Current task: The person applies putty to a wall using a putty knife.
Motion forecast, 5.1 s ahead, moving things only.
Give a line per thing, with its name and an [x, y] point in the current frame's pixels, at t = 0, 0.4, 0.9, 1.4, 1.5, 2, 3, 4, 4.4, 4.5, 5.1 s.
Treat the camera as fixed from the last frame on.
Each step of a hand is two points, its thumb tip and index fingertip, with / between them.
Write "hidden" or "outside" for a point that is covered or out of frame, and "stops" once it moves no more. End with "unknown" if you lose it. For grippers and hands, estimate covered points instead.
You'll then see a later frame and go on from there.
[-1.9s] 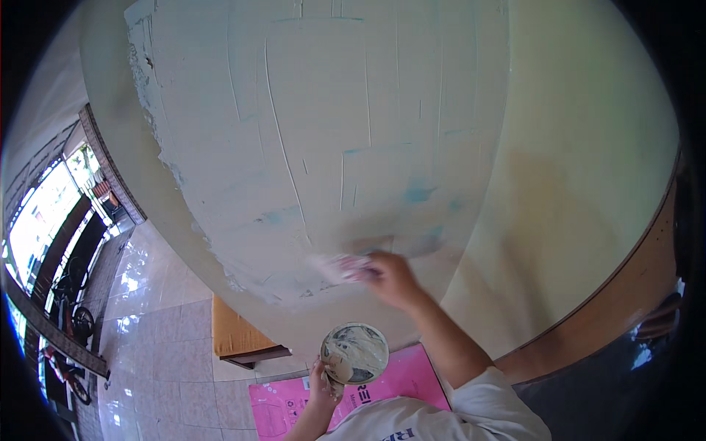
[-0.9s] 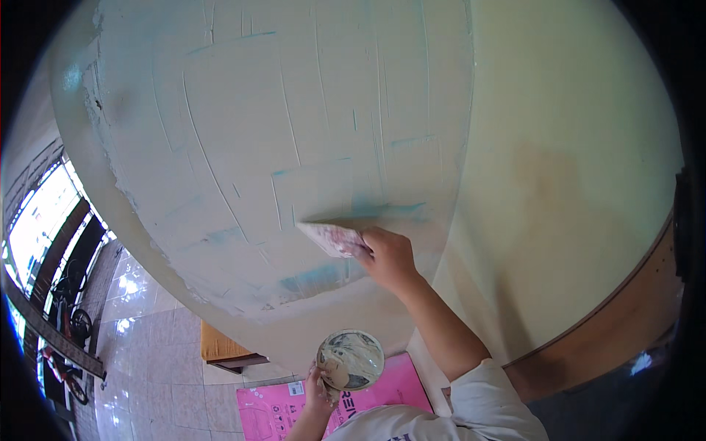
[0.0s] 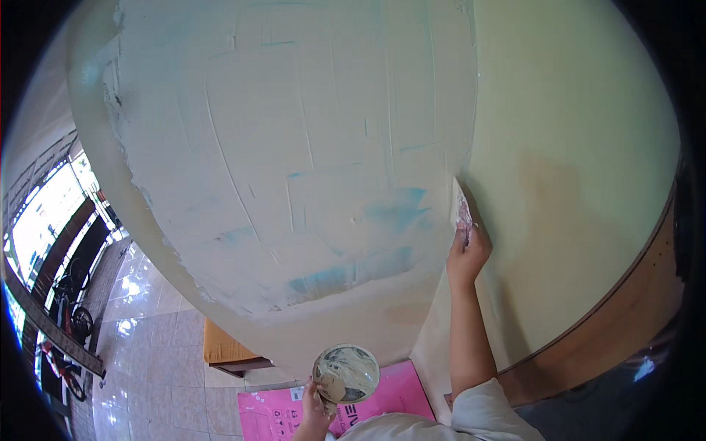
wide red putty knife: [461, 207] [404, 244] [313, 280] [391, 270] [431, 260] [477, 253] [345, 299] [477, 261] [485, 256] [474, 256] [357, 307]
round tub of putty: [345, 373] [330, 376] [319, 374] [327, 372] [326, 373] [356, 366] [315, 383] [337, 380] [357, 374] [356, 375] [333, 380]
left hand: [312, 381]/[320, 371] [308, 382]/[310, 374] [293, 380]/[304, 372] [298, 379]/[309, 372] [301, 379]/[313, 372] [328, 370]/[338, 362] [288, 387]/[299, 379] [306, 384]/[318, 376] [326, 378]/[336, 370] [326, 379]/[337, 370] [309, 384]/[316, 374]
right hand: [461, 226]/[463, 229] [391, 260]/[405, 240] [311, 303]/[314, 287] [396, 274]/[401, 270] [435, 267]/[440, 265] [469, 265]/[472, 261] [334, 324]/[340, 309] [475, 271]/[481, 270] [480, 271]/[484, 268] [465, 273]/[469, 271] [351, 328]/[356, 324]

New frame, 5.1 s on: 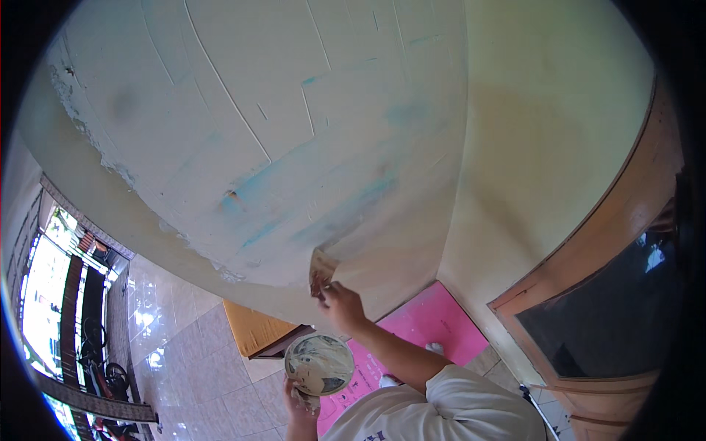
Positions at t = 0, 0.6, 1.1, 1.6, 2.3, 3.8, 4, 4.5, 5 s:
wide red putty knife: [321, 272] [351, 276] [387, 246] [361, 218] [357, 234] [344, 289] [347, 317] [334, 311] [312, 315]
round tub of putty: [319, 365] [327, 357] [361, 334] [356, 325] [386, 310] [272, 297] [272, 295] [280, 311] [290, 319]
left hand: [293, 376]/[298, 362] [298, 371]/[306, 357] [325, 350]/[335, 336] [331, 347]/[339, 331] [357, 332]/[362, 317] [269, 332]/[246, 312] [270, 333]/[245, 312] [287, 355]/[254, 340] [281, 356]/[258, 327]
right hand: [321, 299]/[326, 293] [367, 280]/[368, 257] [397, 242]/[404, 235] [377, 213]/[384, 211] [377, 223]/[383, 217] [355, 273]/[354, 268] [360, 296]/[355, 286] [355, 299]/[351, 292] [331, 298]/[331, 282]

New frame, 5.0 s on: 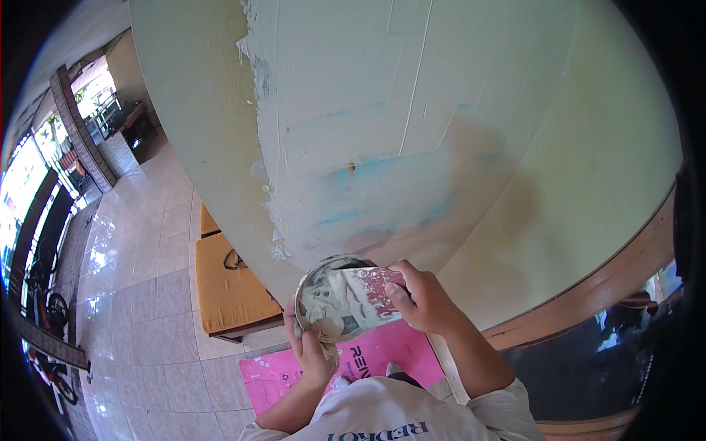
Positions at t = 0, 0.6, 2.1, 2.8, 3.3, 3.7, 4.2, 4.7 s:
wide red putty knife: [370, 295] [366, 293] [389, 272] [361, 283] [367, 287] [347, 293] [353, 303] [371, 255]
round tub of putty: [334, 298] [355, 293] [372, 287] [351, 287] [349, 285] [345, 288] [338, 307] [327, 319]
left hand: [318, 331]/[296, 299] [338, 317]/[321, 291] [362, 312]/[337, 289] [336, 314]/[311, 288] [332, 315]/[306, 285] [331, 317]/[306, 289] [322, 332]/[298, 310] [305, 341]/[296, 320]
right hand: [393, 283]/[394, 271] [387, 289]/[384, 268] [403, 280]/[401, 260] [380, 280]/[377, 261] [384, 288]/[384, 270] [371, 299]/[368, 281] [368, 306]/[365, 289] [378, 251]/[382, 239]

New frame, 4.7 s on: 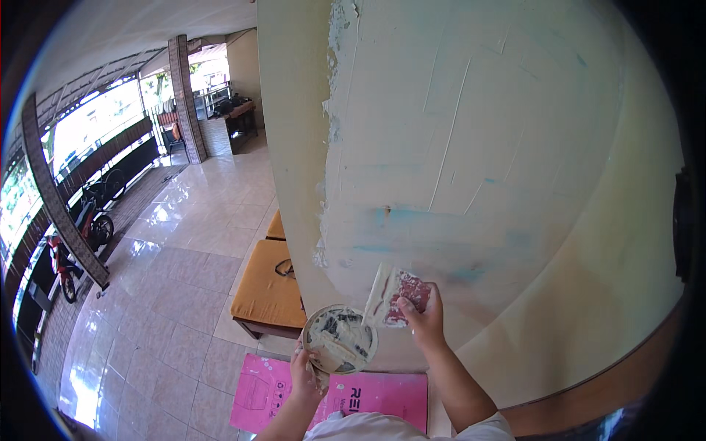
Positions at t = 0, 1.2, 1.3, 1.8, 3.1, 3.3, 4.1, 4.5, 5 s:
wide red putty knife: [397, 298] [386, 262] [387, 255] [368, 275] [453, 252] [385, 292] [431, 325] [417, 300] [406, 321]
round tub of putty: [339, 340] [348, 344] [347, 344] [346, 348] [340, 352] [346, 354] [343, 354] stops
left hand: [311, 349]/[313, 330] [315, 349]/[321, 333] [315, 349]/[321, 333] [316, 350]/[322, 336] [310, 353]/[318, 341] [315, 354]/[322, 343] [315, 356]/[321, 344] [314, 362]/[322, 352] [312, 365]/[321, 354]
right hand: [404, 296]/[412, 288] [404, 263]/[406, 256] [411, 257]/[413, 249] [395, 265]/[395, 260] [467, 269]/[464, 259] [405, 303]/[405, 295] [447, 321]/[448, 305] [429, 312]/[428, 300] [420, 318]/[419, 310]

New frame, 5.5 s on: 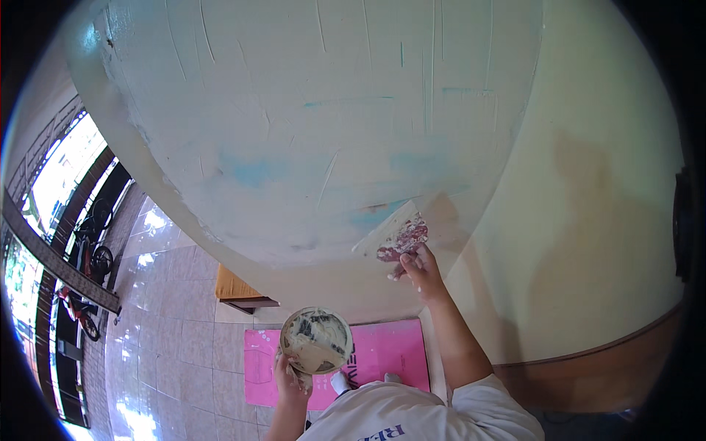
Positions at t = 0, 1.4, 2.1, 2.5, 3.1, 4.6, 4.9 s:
wide red putty knife: [394, 235] [439, 260] [427, 245] [430, 270] [412, 276] [377, 218] [401, 265]
left hand: [284, 351]/[290, 338] [280, 336]/[289, 324] [281, 335]/[290, 325] [283, 336]/[293, 324] [282, 343]/[291, 332] [283, 348]/[292, 336] [288, 345]/[296, 334]
right hand: [399, 257]/[396, 248] [453, 268]/[453, 261] [429, 254]/[434, 251] [434, 278]/[437, 266] [424, 281]/[422, 276] [390, 231]/[386, 231] [412, 267]/[409, 267]

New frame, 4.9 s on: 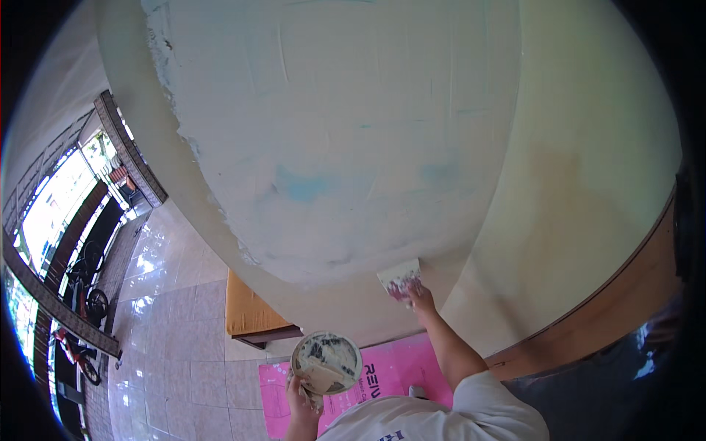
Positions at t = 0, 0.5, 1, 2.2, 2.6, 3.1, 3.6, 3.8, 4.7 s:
wide red putty knife: [400, 280] [392, 265] [386, 256] [348, 333] [360, 343] [357, 349] [431, 217] hidden [440, 301]
left hand: [297, 371]/[304, 359] [302, 364]/[305, 352] [298, 366]/[304, 354] [296, 359]/[304, 349] [294, 360]/[303, 348] [294, 359]/[307, 346] [287, 358]/[299, 352] [287, 365]/[292, 366] [277, 362]/[288, 363]
right hand: [411, 280]/[409, 281] [399, 272]/[400, 271] [396, 264]/[397, 265] [366, 327]/[361, 316] [369, 340]/[360, 322] [382, 361]/[365, 341] [449, 248]/[450, 228] unknown

